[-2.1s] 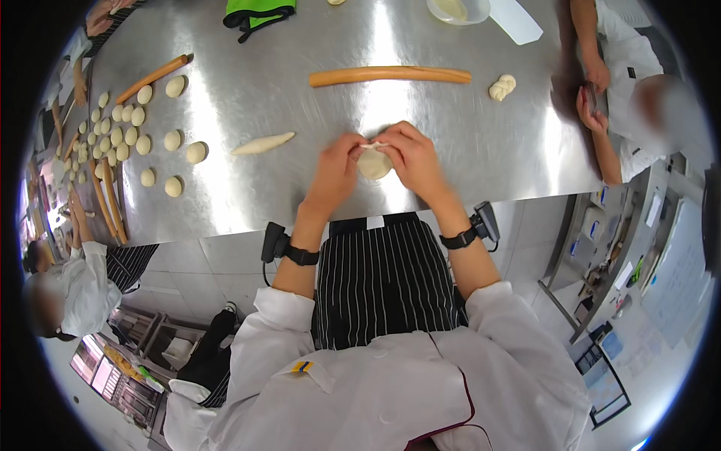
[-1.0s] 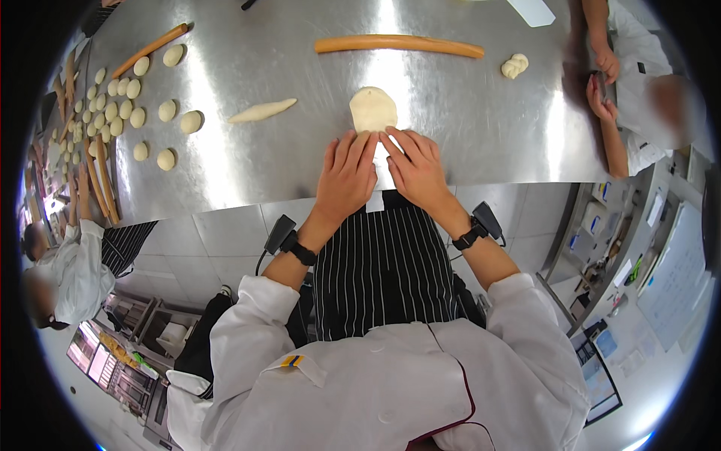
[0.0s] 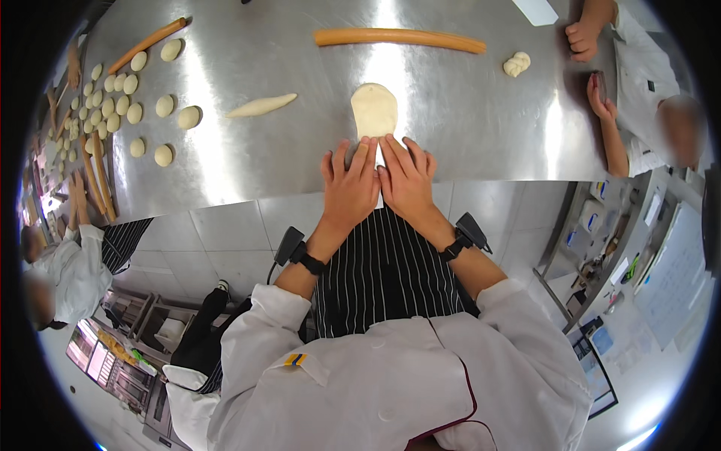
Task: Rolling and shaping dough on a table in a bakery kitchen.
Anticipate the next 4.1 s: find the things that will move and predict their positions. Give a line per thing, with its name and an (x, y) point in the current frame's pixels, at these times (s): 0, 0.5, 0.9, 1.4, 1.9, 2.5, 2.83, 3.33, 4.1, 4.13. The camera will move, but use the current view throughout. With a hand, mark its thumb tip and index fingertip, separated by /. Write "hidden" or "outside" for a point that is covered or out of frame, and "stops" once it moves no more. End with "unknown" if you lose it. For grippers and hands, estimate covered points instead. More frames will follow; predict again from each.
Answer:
left hand: (373, 172)/(370, 141) (366, 174)/(366, 144) (357, 93)/(357, 74) (363, 107)/(366, 97) (367, 118)/(367, 113) (366, 112)/(369, 100) (367, 115)/(370, 106) (352, 121)/(354, 113) (360, 128)/(357, 118) (359, 128)/(356, 118)

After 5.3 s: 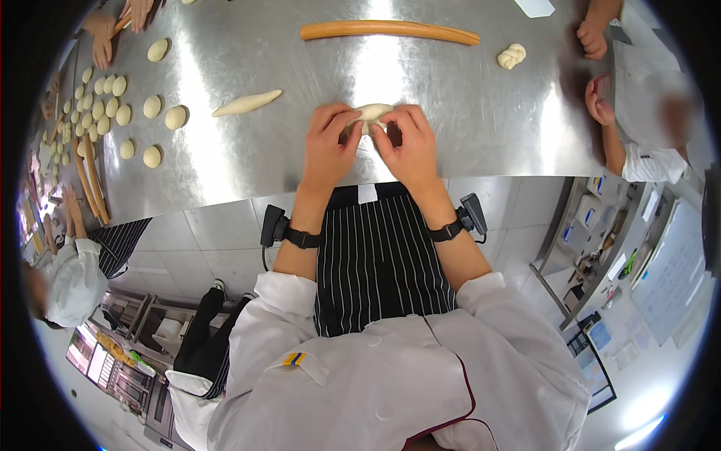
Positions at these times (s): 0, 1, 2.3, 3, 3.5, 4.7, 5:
dough piece shaped into a tapered roll: (371, 115) (368, 126) (387, 148) (385, 150) (382, 147) hidden hidden
left hand: (359, 124)/(358, 112) (356, 143)/(352, 133) (376, 142)/(383, 134) (379, 161)/(378, 142) (372, 148)/(372, 137) (393, 123)/(386, 92) (384, 99)/(371, 71)
right hand: (378, 125)/(384, 113) (384, 142)/(385, 126) (402, 121)/(388, 131) (404, 130)/(393, 131) (392, 133)/(386, 131) (395, 106)/(401, 76) (396, 87)/(403, 57)

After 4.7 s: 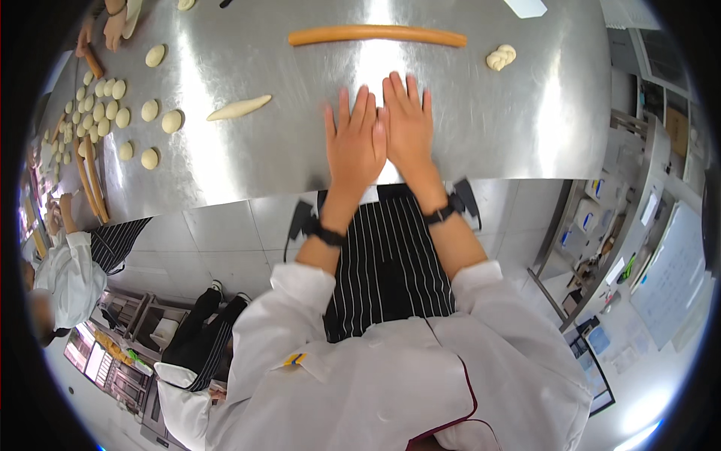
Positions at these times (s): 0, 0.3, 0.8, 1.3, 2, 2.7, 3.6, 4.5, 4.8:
dough piece shaped into a tapered roll: hidden hidden (385, 148) hidden hidden (389, 142) (386, 136) (389, 129) (388, 128)
left hand: (378, 128)/(372, 98) (369, 105)/(357, 78) (370, 142)/(367, 112) (373, 111)/(372, 81) (378, 121)/(369, 90) (372, 123)/(368, 92) (360, 123)/(353, 90) (351, 112)/(346, 78) (346, 107)/(343, 75)
right hand: (380, 112)/(386, 81) (381, 93)/(388, 63) (397, 138)/(405, 110) (372, 115)/(378, 83) (386, 127)/(394, 96) (398, 123)/(406, 95) (403, 109)/(413, 79) (416, 102)/(427, 72) (420, 103)/(432, 73)

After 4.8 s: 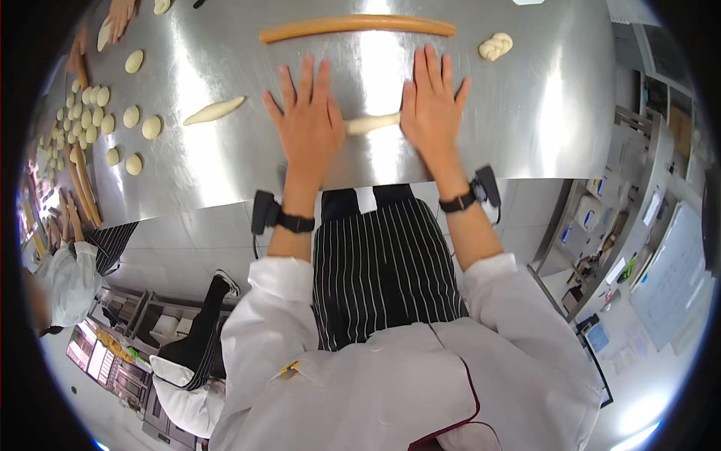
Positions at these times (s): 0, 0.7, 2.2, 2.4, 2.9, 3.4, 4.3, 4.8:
dough piece shaped into a tapered roll: (373, 123) (369, 114) (244, 138) (241, 139) (241, 139) (240, 142) (326, 155) (326, 158)
left hand: (327, 102)/(323, 68) (352, 120)/(355, 94) (228, 152)/(225, 135) (223, 148)/(219, 132) (216, 150)/(214, 137) (235, 155)/(227, 134) (309, 139)/(311, 114) (301, 140)/(294, 109)
right hand: (408, 96)/(420, 64) (379, 120)/(378, 97) (251, 148)/(254, 132) (258, 144)/(255, 124) (271, 139)/(263, 124) (246, 152)/(237, 130) (338, 132)/(345, 99) (341, 130)/(349, 97)

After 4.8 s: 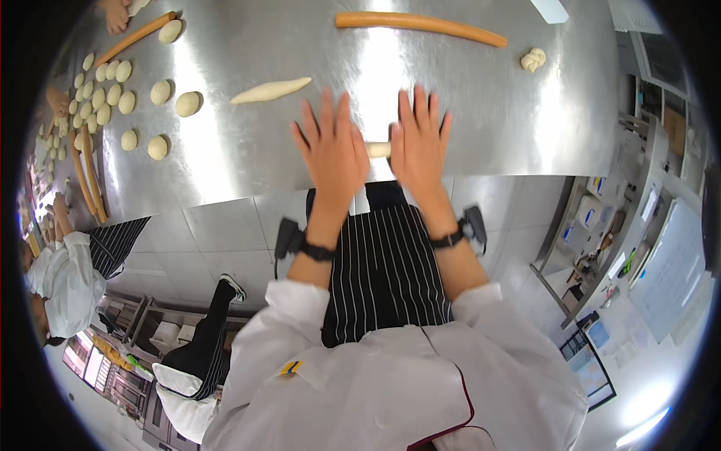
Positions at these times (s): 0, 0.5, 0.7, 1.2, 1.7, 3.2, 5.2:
dough piece shaped into a tapered roll: (379, 150) (380, 136) (378, 146) (377, 135) (379, 143) (281, 128) (268, 128)
left hand: (352, 130)/(347, 98) (342, 121)/(323, 91) (340, 130)/(322, 101) (326, 118)/(307, 88) (362, 155)/(365, 130) (264, 143)/(259, 125) (229, 126)/(221, 106)
right hand: (395, 123)/(403, 92) (403, 121)/(411, 88) (405, 116)/(416, 85) (416, 110)/(426, 78) (390, 156)/(391, 133) (307, 132)/(303, 113) (340, 111)/(333, 92)

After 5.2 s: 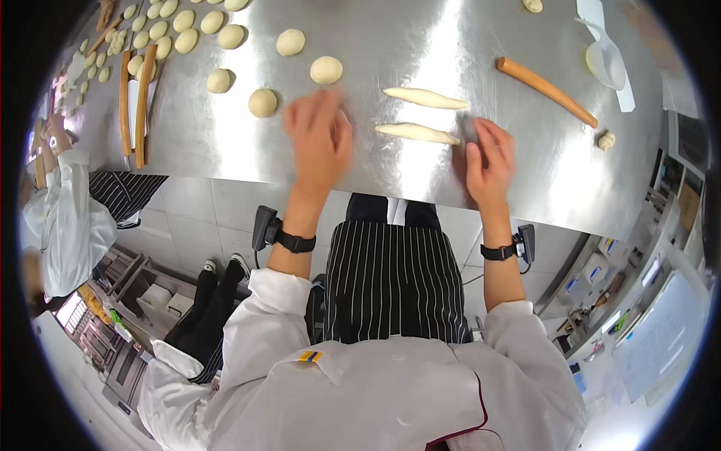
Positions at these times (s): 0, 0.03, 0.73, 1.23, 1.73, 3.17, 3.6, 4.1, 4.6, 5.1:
long wooden rolling pin: (550, 91) (550, 91) (540, 92) (521, 86) (541, 131) (547, 159) (563, 175) (560, 202) (555, 190) (548, 174)
round dough ball: (231, 37) (231, 37) (231, 37) (231, 37) (241, 32) hidden hidden hidden (521, 169) (521, 169)
left hand: (352, 113)/(354, 90) (348, 103)/(342, 75) (303, 37)/(291, 20) (196, 97)/(182, 93) (277, 31)/(244, 26) (526, 149)/(526, 119) (532, 145)/(529, 112) (544, 146)/(540, 109) (435, 147)/(432, 122) (407, 146)/(413, 127)
right hand: (464, 139)/(465, 121) (471, 137)/(473, 118) (536, 106)/(547, 82) (535, 102)/(533, 85) (551, 159)/(555, 144) (553, 184)/(559, 170) (563, 199)/(568, 187) (558, 229)/(565, 219) (556, 219)/(562, 207) (550, 202)/(555, 191)

